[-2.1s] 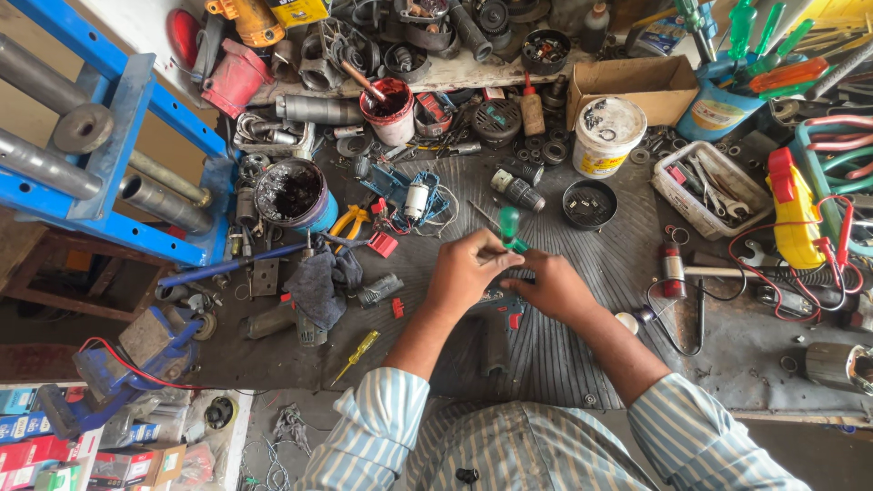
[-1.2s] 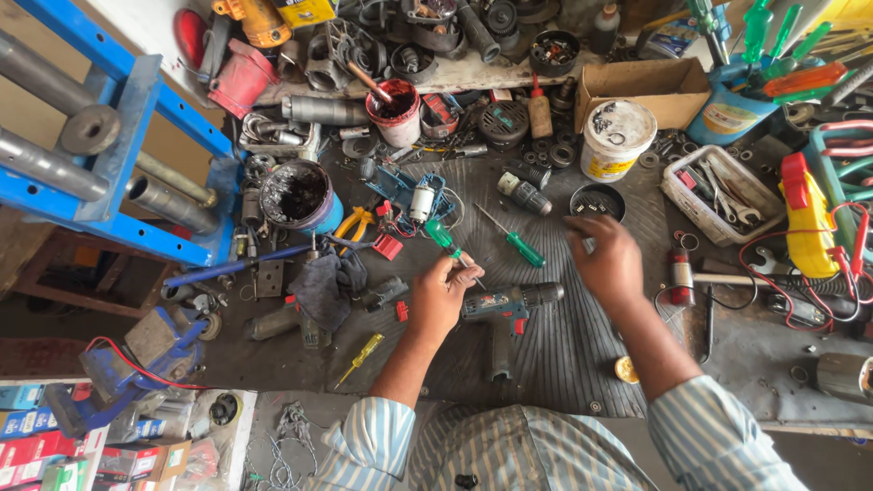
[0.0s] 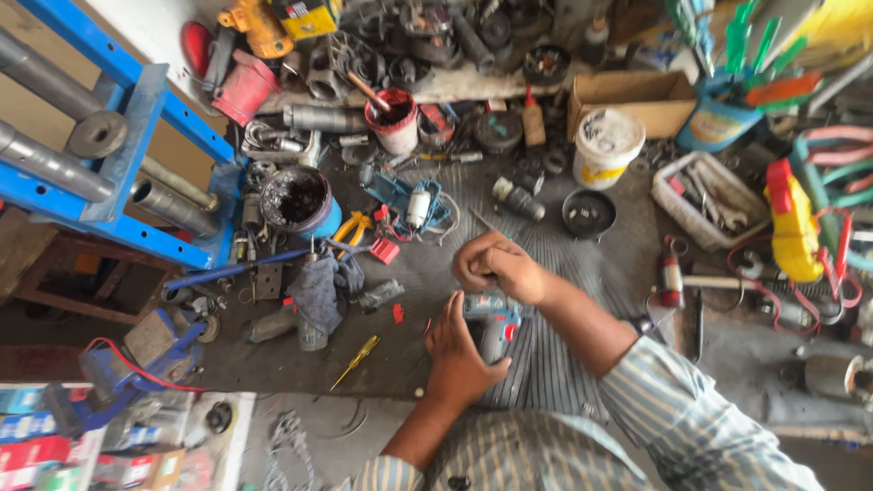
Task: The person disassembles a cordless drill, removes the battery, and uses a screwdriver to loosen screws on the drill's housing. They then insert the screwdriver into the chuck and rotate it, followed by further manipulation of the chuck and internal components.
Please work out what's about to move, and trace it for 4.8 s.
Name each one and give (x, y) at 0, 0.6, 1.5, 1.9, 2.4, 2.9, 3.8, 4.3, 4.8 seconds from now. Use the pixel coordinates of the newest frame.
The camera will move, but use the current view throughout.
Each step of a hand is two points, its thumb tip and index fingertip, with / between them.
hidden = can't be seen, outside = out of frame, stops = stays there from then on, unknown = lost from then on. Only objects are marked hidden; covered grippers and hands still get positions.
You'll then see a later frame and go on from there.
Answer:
green-handled screwdriver: hidden hidden (490, 258) (491, 247) (488, 240) (485, 236) (471, 233) (476, 235) (480, 236)
left hand: (507, 360)/(454, 293) (505, 371)/(450, 297) (469, 265)/(489, 230) (509, 244)/(486, 225) (511, 239)/(498, 218) (508, 237)/(497, 212) (489, 235)/(481, 214) (498, 243)/(493, 208) (501, 239)/(490, 207)
right hand: (471, 256)/(481, 278) (501, 234)/(492, 251) (479, 265)/(485, 243) (490, 264)/(501, 252) (489, 260)/(499, 248) (484, 260)/(491, 248) (478, 265)/(479, 250) (479, 264)/(483, 246) (483, 263)/(487, 247)

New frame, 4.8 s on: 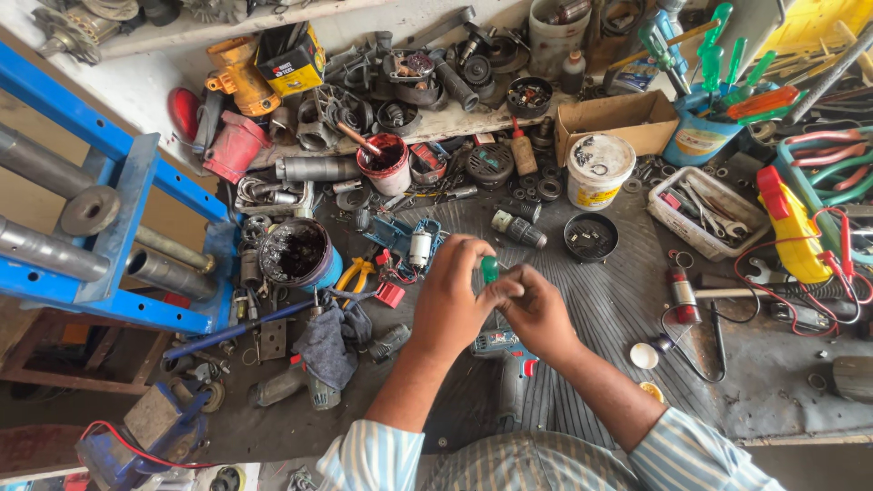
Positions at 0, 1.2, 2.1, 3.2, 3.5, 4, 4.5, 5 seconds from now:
green-handled screwdriver: (490, 274) (483, 287) (424, 320) hidden hidden hidden hidden hidden
teal and grey cordless drill: (511, 359) (509, 359) (514, 355) (512, 373) (511, 358) (526, 351) (520, 354) (535, 347)
left hand: (514, 278)/(499, 246) (500, 305)/(487, 296) (455, 331)/(452, 324) (486, 361)/(465, 312) (483, 364)/(461, 309) (482, 365)/(459, 307) (482, 346)/(474, 317) (548, 411)/(536, 396)
right hand: (493, 299)/(496, 282) (500, 336)/(500, 320) (594, 240)/(591, 228) (452, 328)/(463, 343) (476, 319)/(471, 333) (465, 327)/(463, 329) (442, 344)/(434, 348) (458, 325)/(448, 336)

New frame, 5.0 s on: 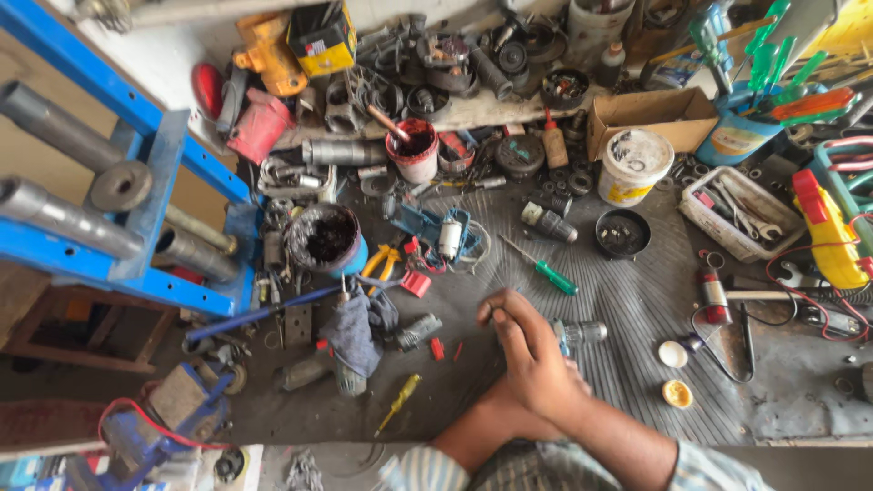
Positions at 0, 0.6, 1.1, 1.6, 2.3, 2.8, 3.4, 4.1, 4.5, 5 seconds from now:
teal and grey cordless drill: (562, 341) (561, 340) (563, 341) (549, 340) (535, 366) (531, 366) (534, 368) (539, 367) (539, 358) (546, 369)
left hand: (575, 405)/(564, 389) (581, 397)/(578, 384) (575, 399)/(579, 387) (558, 403)/(567, 391) (499, 315)/(522, 285) (526, 318)/(509, 302) (518, 324)/(533, 279) (507, 329)/(504, 322) (503, 328)/(500, 331) (499, 341)/(518, 315)
right hand: (502, 317)/(490, 327) (507, 332)/(502, 339) (501, 328)/(498, 333) (494, 311)/(499, 330) (488, 323)/(487, 303) (490, 334)/(497, 320) (498, 335)/(502, 326) (508, 318)/(498, 326) (499, 303)/(491, 315) (480, 338)/(466, 315)

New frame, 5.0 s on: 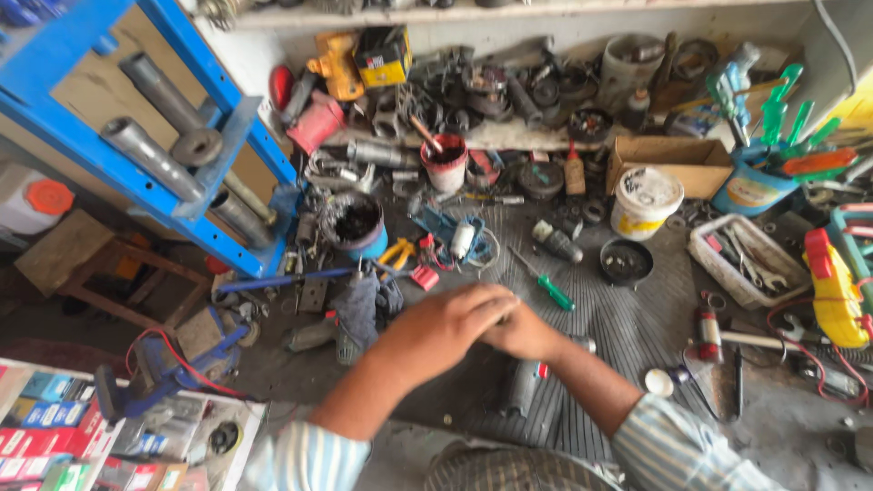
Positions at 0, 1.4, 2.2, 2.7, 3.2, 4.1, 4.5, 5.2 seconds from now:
green-handled screwdriver: hidden (482, 294) (484, 302) (485, 307) (491, 303) (492, 304) (523, 296) (669, 322)
left hand: (482, 322)/(504, 302) (502, 306)/(492, 290) (514, 301)/(508, 273) (513, 304)/(503, 275) (527, 304)/(493, 281) (507, 324)/(490, 261) (495, 357)/(484, 334) (495, 347)/(486, 352)
right hand: (472, 331)/(462, 307) (485, 324)/(485, 305) (493, 328)/(493, 314) (496, 329)/(497, 321) (493, 334)/(495, 322) (489, 341)/(492, 327) (501, 332)/(502, 316) (633, 334)/(628, 321)

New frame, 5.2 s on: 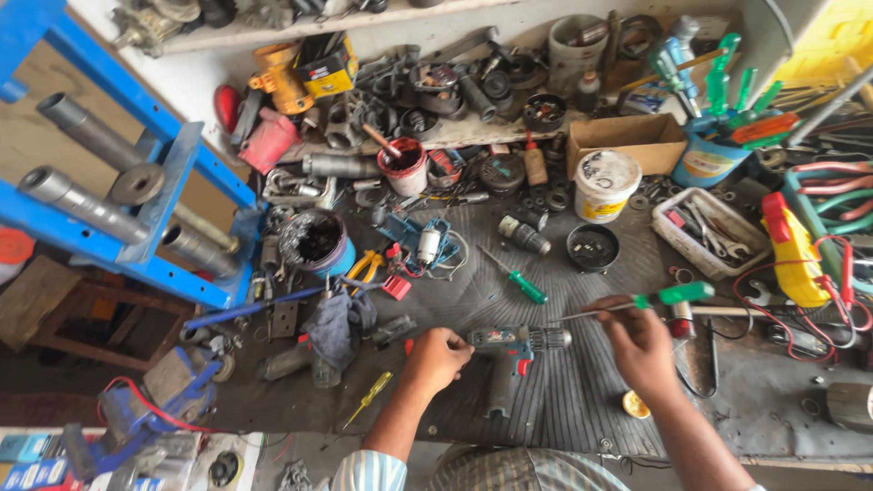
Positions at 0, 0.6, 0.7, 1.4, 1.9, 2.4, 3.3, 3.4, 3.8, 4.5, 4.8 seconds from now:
green-handled screwdriver: (638, 303) (652, 296) (640, 282) (588, 281) (574, 292) (552, 276) (488, 286) (477, 285) (491, 295) (485, 305) (478, 292)
teal and grey cordless drill: (507, 353) (507, 353) (507, 353) (507, 353) (507, 353) (509, 353) (513, 354) (514, 356) (524, 361) stops
left hand: (472, 348)/(465, 354) (474, 352)/(467, 357) (473, 351)/(466, 356) (470, 349)/(466, 355) (469, 362)/(461, 355) (502, 376)/(445, 306) (482, 353)/(437, 295) (481, 355)/(439, 297) (517, 453)/(530, 426) (525, 433)/(537, 416) (527, 434)/(542, 422)
right hand: (605, 319)/(600, 307) (632, 307)/(623, 294) (626, 299)/(619, 289) (591, 279)/(577, 272) (574, 293)/(561, 278) (583, 226)/(559, 251) (492, 255)/(482, 277) (488, 254)/(477, 273) (500, 256)/(490, 273) (486, 276)/(480, 295) (490, 273)/(482, 278)

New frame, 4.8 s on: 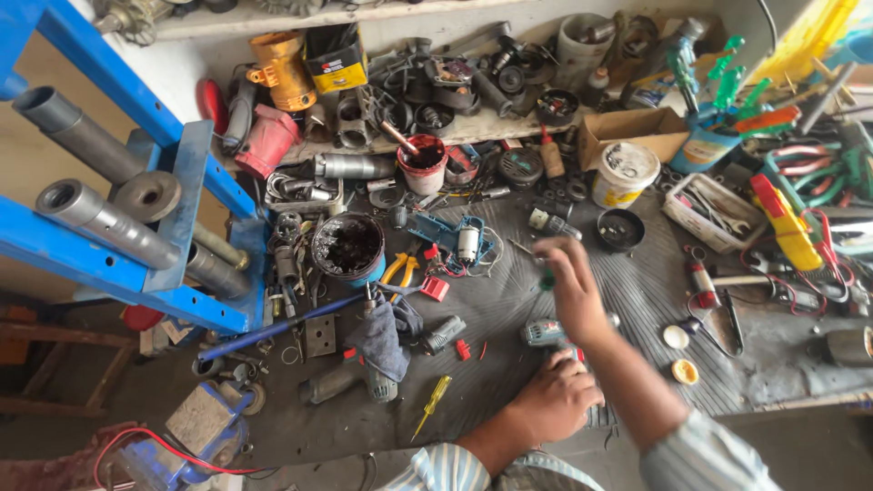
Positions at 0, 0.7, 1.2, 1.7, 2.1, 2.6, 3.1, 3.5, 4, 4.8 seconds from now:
green-handled screwdriver: (547, 284) hidden hidden hidden (542, 297) (544, 291) (546, 290) (545, 308) (539, 303) (530, 294)
left hand: (587, 413)/(599, 399) (587, 413)/(598, 403) (573, 408)/(589, 415) (547, 286)/(564, 276) (531, 292)/(558, 274) (543, 287)/(558, 244) (540, 285)/(559, 244) (532, 282)/(545, 249) (548, 336)/(524, 307) (570, 353)/(510, 306)
right hand: (560, 264)/(547, 270) (559, 279)/(552, 297) (554, 281)/(560, 306) (518, 309)/(512, 302) (515, 324)/(520, 316) (514, 325)/(521, 320) (514, 324)/(521, 318) (535, 315)/(540, 289) (539, 293)/(526, 293) (522, 269)/(523, 282)

